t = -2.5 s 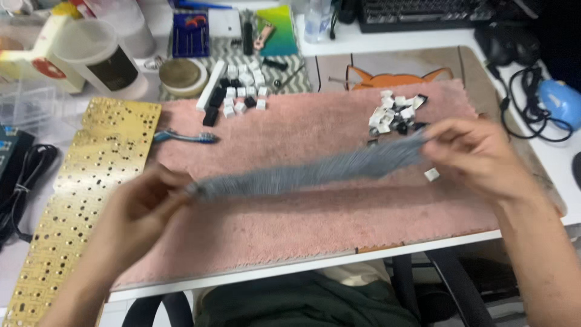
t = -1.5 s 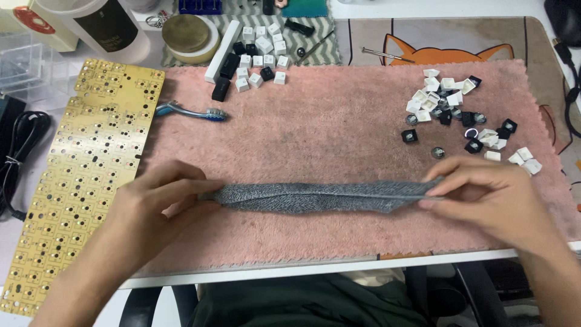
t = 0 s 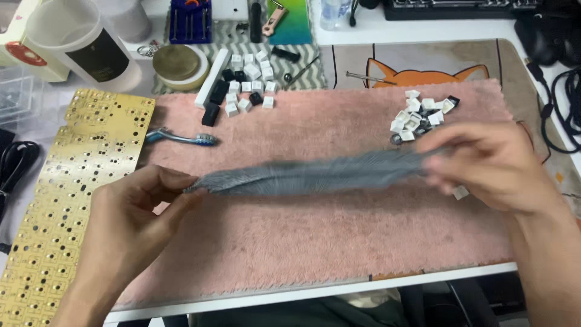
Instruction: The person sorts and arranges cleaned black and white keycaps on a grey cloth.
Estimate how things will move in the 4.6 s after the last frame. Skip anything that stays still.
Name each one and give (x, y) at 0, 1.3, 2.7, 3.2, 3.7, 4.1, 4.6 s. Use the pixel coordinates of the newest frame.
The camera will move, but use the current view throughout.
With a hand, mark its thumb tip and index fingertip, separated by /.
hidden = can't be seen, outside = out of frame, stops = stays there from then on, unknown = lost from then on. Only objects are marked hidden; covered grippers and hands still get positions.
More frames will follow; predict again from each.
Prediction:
grey cloth: (313, 174) (294, 165) (290, 187) (279, 164) (286, 159) (292, 168) (290, 200)
left hand: (203, 195)/(198, 191) (304, 153)/(298, 116) (282, 205)/(284, 155) (266, 157)/(279, 134) (271, 162)/(275, 137) (236, 187)/(233, 173) (212, 240)/(218, 243)
right hand: (415, 175)/(401, 161) (304, 153)/(298, 113) (318, 202)/(298, 161) (298, 158)/(281, 120) (335, 153)/(321, 123) (354, 188)/(348, 163) (379, 218)/(369, 214)

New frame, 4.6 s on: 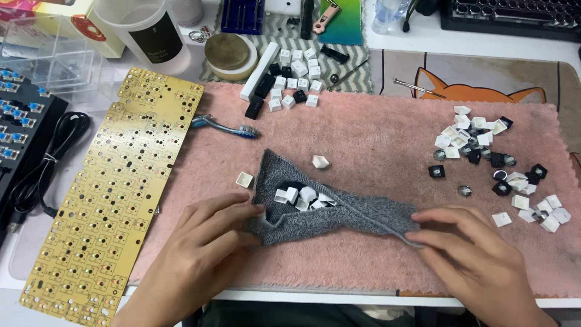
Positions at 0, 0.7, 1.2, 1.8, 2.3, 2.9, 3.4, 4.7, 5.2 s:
white keycap: (244, 180) (244, 179) (269, 144) (291, 116) stops
white keycap: (320, 162) (320, 162) (319, 163) (300, 108) stops
white keycap: hidden hidden hidden hidden hidden (309, 183) (312, 112) (311, 116) (311, 116)
white keycap: hidden hidden hidden hidden hidden (321, 178) (325, 113) stops
white keycap: hidden hidden hidden hidden hidden hidden (284, 187) (274, 155) (272, 112)
white keycap: hidden hidden hidden hidden hidden hidden hidden (303, 194) (295, 183)
left hand: (248, 241)/(254, 244) (239, 199)/(252, 172) (269, 151)/(272, 140) (289, 123)/(289, 108) (295, 153)/(291, 149) (298, 184)/(295, 169) (293, 189)/(291, 174) (267, 152)/(281, 141) (268, 112)/(269, 96)
right hand: (418, 242)/(408, 236) (356, 155)/(332, 145) (322, 171)/(316, 164) (307, 117)/(303, 108) (326, 184)/(310, 174) (308, 184)/(301, 182) (311, 126)/(311, 106) (304, 198)/(298, 188) (295, 184)/(294, 177)

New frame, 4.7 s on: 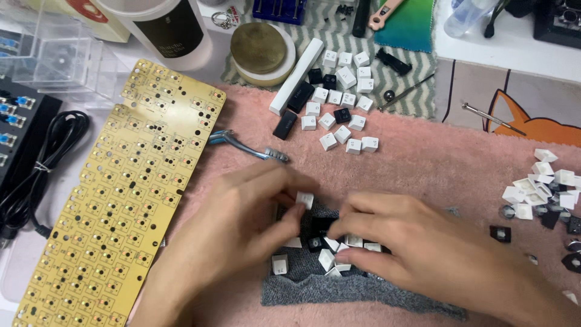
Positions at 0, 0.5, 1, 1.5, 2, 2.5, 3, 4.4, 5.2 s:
white keycap: (305, 200) (306, 138) (301, 137) stops
white keycap: (332, 243) (326, 237) (314, 143) stops
wide black keycap: (321, 224) (321, 224) (321, 224) (321, 224) (320, 227) (379, 122) stops
white keycap: hidden hidden hidden hidden hidden (343, 252) (347, 252) (392, 156) (392, 156)
white keycap: hidden hidden hidden hidden hidden (344, 268) (348, 268) (426, 148) (395, 141)
black keycap: (314, 243) (314, 243) (314, 243) (314, 243) (311, 242) (319, 229) (316, 227) (334, 200) (332, 193)
white keycap: (293, 243) (293, 243) (293, 243) (293, 243) (291, 241) (293, 230) (291, 228) (312, 199) (310, 193)
left hand: (299, 209)/(320, 197) (304, 144)/(308, 125) (293, 153)/(310, 108) (292, 149)/(314, 105) (315, 262)/(300, 237) (306, 246)/(312, 230) (303, 244)/(311, 235) (323, 210)/(338, 197) (322, 203)/(335, 191)
right hand: (337, 259)/(328, 238) (329, 248)/(328, 237) (317, 156)/(312, 143) (315, 150)/(311, 141) (322, 236)/(313, 221) (386, 135)/(383, 122) (352, 263)/(332, 240) (409, 171)/(412, 142) (416, 116)/(408, 100)

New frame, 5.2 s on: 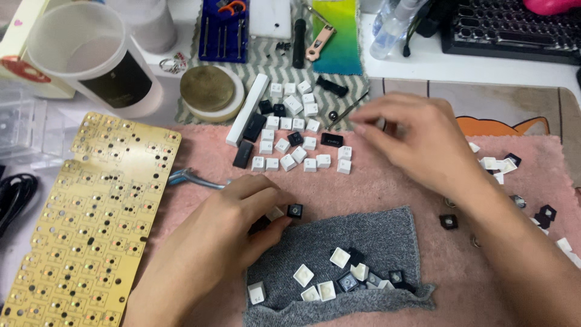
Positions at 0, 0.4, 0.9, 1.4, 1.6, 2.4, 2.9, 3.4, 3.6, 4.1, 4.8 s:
white keycap: (340, 257) (340, 257) (340, 257) (340, 257) (340, 257) (342, 257) (351, 175) (325, 91) stops
black keycap: (294, 211) (292, 211) (290, 209) (289, 209) (289, 210) (294, 206) (294, 208) (300, 203) (302, 205) (301, 203) (341, 93)
white keycap: (274, 213) (272, 214) (270, 213) (269, 213) (269, 213) (274, 211) (278, 209) (281, 207) (281, 209) (279, 207) (274, 179)
black plastic keycap puller: (331, 86) (334, 85) (335, 66) stops
thin dark screwdriver: (352, 105) (356, 103) (360, 100) (364, 96) (383, 94) (376, 105) (376, 105) (376, 105) (376, 105) (376, 105) hidden
left hand: (286, 221)/(296, 208) (284, 222)/(296, 206) (281, 220)/(291, 206) (281, 221)/(288, 208) (282, 221)/(284, 213) (286, 219)/(296, 208) (288, 221)/(300, 209) (292, 221)/(285, 202) (291, 220)/(285, 186) (289, 220)/(285, 187) (278, 195)/(275, 155)
right hand: (356, 130)/(347, 117) (337, 91)/(335, 78) (329, 120)/(324, 108) (359, 105)/(346, 91) (387, 118)/(367, 102) (350, 265)/(331, 248) (361, 187)/(345, 168) (326, 90)/(324, 82) (323, 89)/(320, 82) (323, 180)/(307, 170) (342, 100)/(343, 86)

